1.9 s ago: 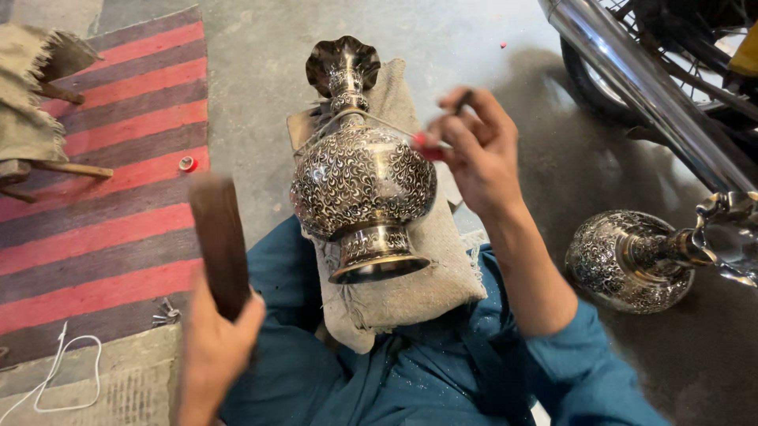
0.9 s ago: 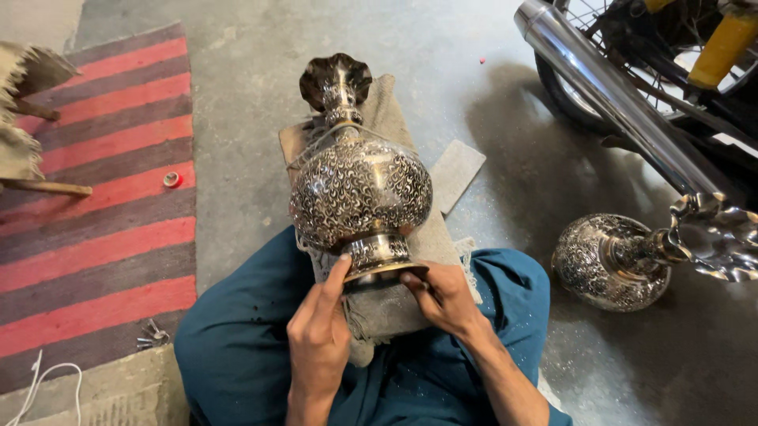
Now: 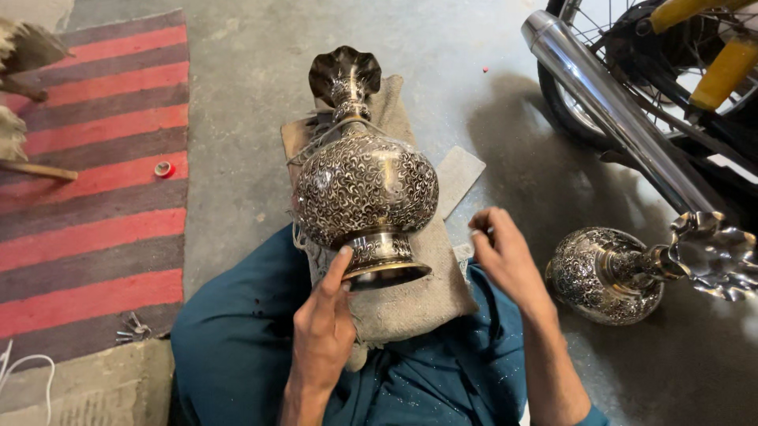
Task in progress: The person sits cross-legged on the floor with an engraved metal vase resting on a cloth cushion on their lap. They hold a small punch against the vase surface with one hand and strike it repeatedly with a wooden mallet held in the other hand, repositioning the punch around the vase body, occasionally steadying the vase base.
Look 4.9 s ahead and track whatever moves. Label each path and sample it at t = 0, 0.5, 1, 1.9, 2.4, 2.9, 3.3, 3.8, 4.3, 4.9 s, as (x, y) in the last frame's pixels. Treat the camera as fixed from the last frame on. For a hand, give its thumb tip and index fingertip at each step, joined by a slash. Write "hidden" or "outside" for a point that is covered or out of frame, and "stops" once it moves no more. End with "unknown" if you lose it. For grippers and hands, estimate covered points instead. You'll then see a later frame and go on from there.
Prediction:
dark wooden mallet: hidden (323, 306) (303, 347) (251, 363) (270, 295) (289, 258) (294, 256) (267, 262) (264, 253) (276, 245)
small metal punch with red tape: (488, 234) (471, 218) (493, 197) (374, 193) (369, 204) hidden hidden hidden (373, 196) (376, 199)
left hand: (343, 291)/(342, 252) (334, 306)/(316, 265) (325, 371)/(302, 350) (286, 392)/(255, 324) (280, 334)/(234, 275) (258, 292)/(250, 240) (256, 279)/(250, 228) (234, 272)/(247, 218) (225, 275)/(226, 221) (248, 278)/(228, 217)
right hand: (477, 233)/(476, 230) (471, 210)/(465, 202) (492, 193)/(489, 183) (380, 207)/(367, 185) (373, 217)/(366, 200) (381, 212)/(373, 196) (381, 206)/(377, 199) (377, 214)/(368, 197) (374, 206)/(361, 189) (376, 209)/(368, 194)

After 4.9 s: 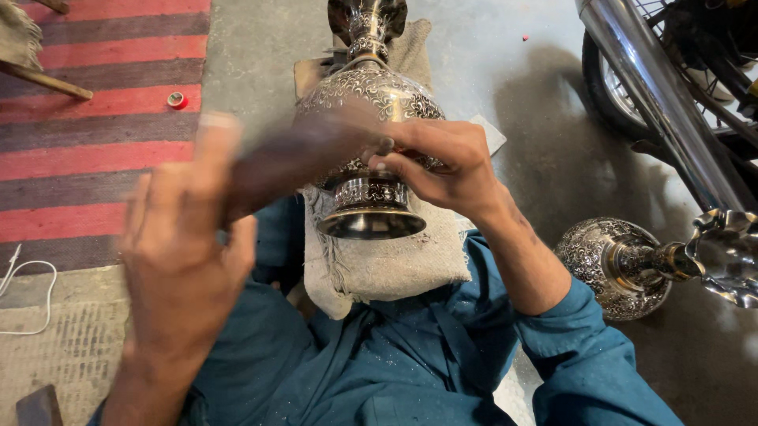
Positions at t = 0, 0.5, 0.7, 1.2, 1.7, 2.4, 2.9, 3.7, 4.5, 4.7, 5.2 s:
dark wooden mallet: (267, 174) (245, 178) (245, 176) (232, 166) (254, 155) (261, 137) (244, 154) (205, 237) (255, 154) (218, 135) (243, 154)
small metal punch with red tape: (381, 148) (379, 146) (378, 145) (376, 142) (382, 136) (383, 135) (395, 127) (417, 111) (377, 132) (375, 136) (375, 129)
left hand: (236, 207)/(214, 128) (209, 184)/(221, 128) (204, 183)/(218, 126) (198, 190)/(203, 117) (213, 200)/(200, 112) (199, 152)/(230, 89) (216, 172)/(204, 82) (288, 241)/(253, 212) (209, 210)/(201, 126) (222, 193)/(173, 101) (197, 164)/(222, 98)
right hand: (380, 158)/(373, 141) (381, 162)/(377, 144) (378, 161)/(372, 144) (376, 150)/(365, 130) (379, 150)/(373, 125) (381, 148)/(380, 132) (382, 149)/(373, 125) (411, 119)/(409, 97) (376, 146)/(369, 124) (372, 150)/(369, 128) (371, 150)/(365, 125)

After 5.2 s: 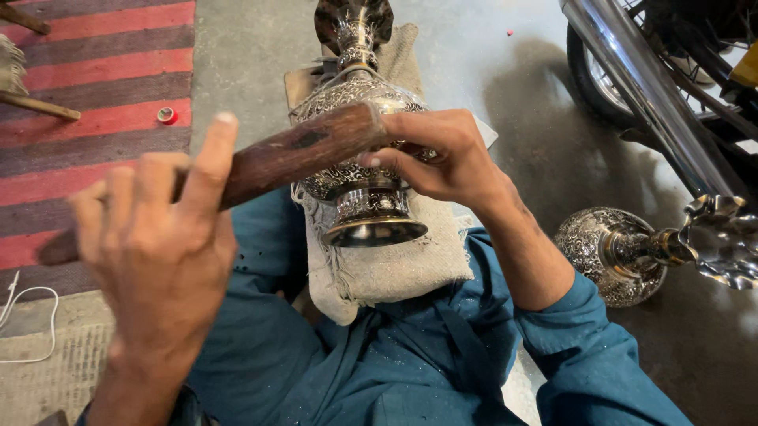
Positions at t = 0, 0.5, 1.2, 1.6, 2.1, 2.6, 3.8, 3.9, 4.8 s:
dark wooden mallet: (245, 173) (234, 165) (252, 159) (245, 145) (241, 152) (217, 145) (254, 102) (247, 103) (266, 64)
small metal punch with red tape: (372, 138) (371, 131) (370, 137) (373, 131) (370, 138) (374, 132) (388, 126) stops
left hand: (199, 185)/(222, 121) (198, 183)/(209, 114) (214, 205)/(217, 116) (220, 195)/(201, 104) (191, 158)/(222, 96) (179, 157)/(202, 95) (216, 172)/(213, 53) (209, 151)/(225, 32) (219, 118)/outside
right hand: (369, 159)/(362, 135) (369, 151)/(357, 122) (371, 151)/(361, 124) (373, 147)/(363, 119) (373, 146)/(363, 121) (374, 145)/(363, 117) (379, 138)/(383, 111) stops

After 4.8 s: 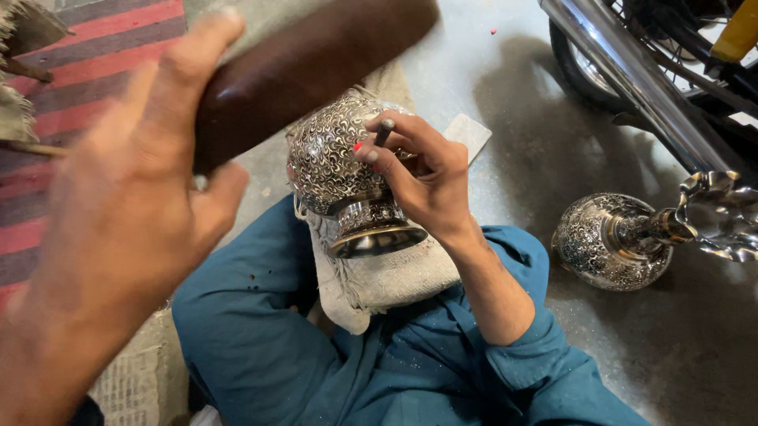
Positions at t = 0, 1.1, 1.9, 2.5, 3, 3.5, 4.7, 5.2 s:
dark wooden mallet: (261, 97) (232, 133) (236, 139) (244, 133) (247, 107) (272, 303) hidden (325, 300)
small metal punch with red tape: (380, 137) (375, 142) (373, 145) (383, 142) (372, 143) (472, 162) hidden (468, 174)
left hand: (221, 151)/(235, 41) (201, 152)/(221, 62) (193, 134)/(232, 79) (221, 196)/(203, 114) (220, 161)/(236, 57) (291, 333)/(278, 305) (339, 255)/(340, 224) (332, 303)/(309, 269)
right hand: (370, 150)/(373, 124) (369, 156)/(367, 129) (370, 156)/(362, 133) (376, 156)/(375, 129) (369, 159)/(367, 142) (475, 162)/(474, 152) (424, 247)/(432, 249) (467, 180)/(466, 168)

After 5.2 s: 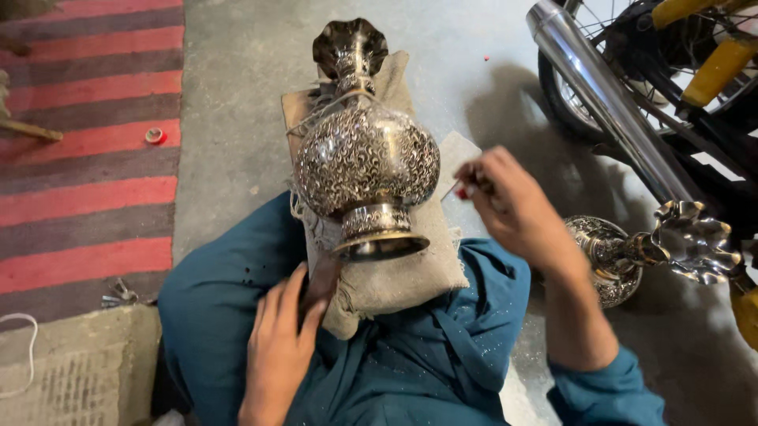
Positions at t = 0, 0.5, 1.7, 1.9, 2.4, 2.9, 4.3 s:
dark wooden mallet: (313, 302) (282, 307) (281, 225) (275, 226) (235, 242) (253, 235) (265, 232)
small metal punch with red tape: (464, 186) (371, 158) (352, 171) (349, 173) (351, 172) (348, 172) (355, 177)
left hand: (319, 305)/(299, 269) (311, 335)/(286, 306) (267, 264)/(241, 212) (250, 258)/(236, 209) (252, 254)/(218, 218) (255, 251)/(198, 215) (269, 271)/(222, 223)
right hand: (463, 191)/(462, 180) (373, 176)/(359, 145) (361, 190)/(348, 173) (361, 189)/(342, 171) (362, 185)/(340, 167) (364, 187)/(345, 170) (362, 193)/(342, 170)

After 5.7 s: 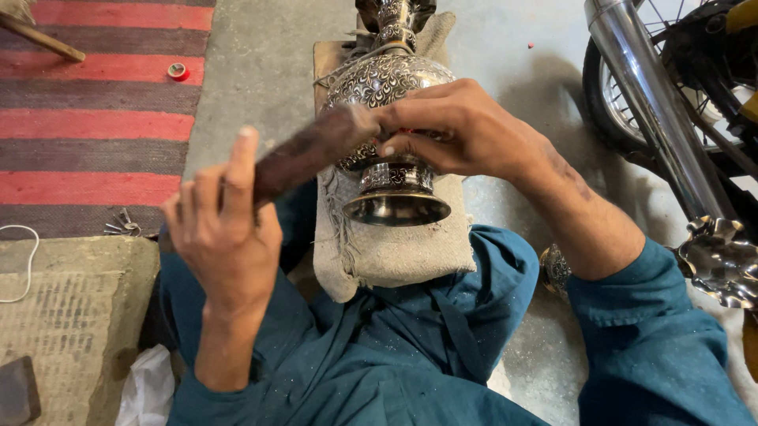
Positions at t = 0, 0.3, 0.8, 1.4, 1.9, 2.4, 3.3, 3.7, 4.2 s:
dark wooden mallet: (284, 168) (281, 164) (268, 168) (264, 192) (265, 203) (269, 161) (301, 115) (282, 121) (287, 96)
small metal punch with red tape: hidden (379, 124) (376, 133) (382, 111) (419, 109) (409, 120) stops
left hand: (258, 193)/(243, 143) (256, 196)/(240, 137) (255, 192)/(220, 138) (290, 225)/(246, 174) (296, 245)/(257, 199) (257, 218)/(225, 138) (257, 130)/(266, 69) (225, 118)/(264, 57) (255, 161)/(233, 64)
right hand: (389, 152)/(371, 127) (388, 146)/(367, 118) (387, 156)/(372, 130) (382, 133)/(369, 100) (415, 126)/(410, 94) (402, 131)/(399, 106) (401, 132)/(400, 111) (400, 135)/(405, 128) (403, 128)/(404, 103)

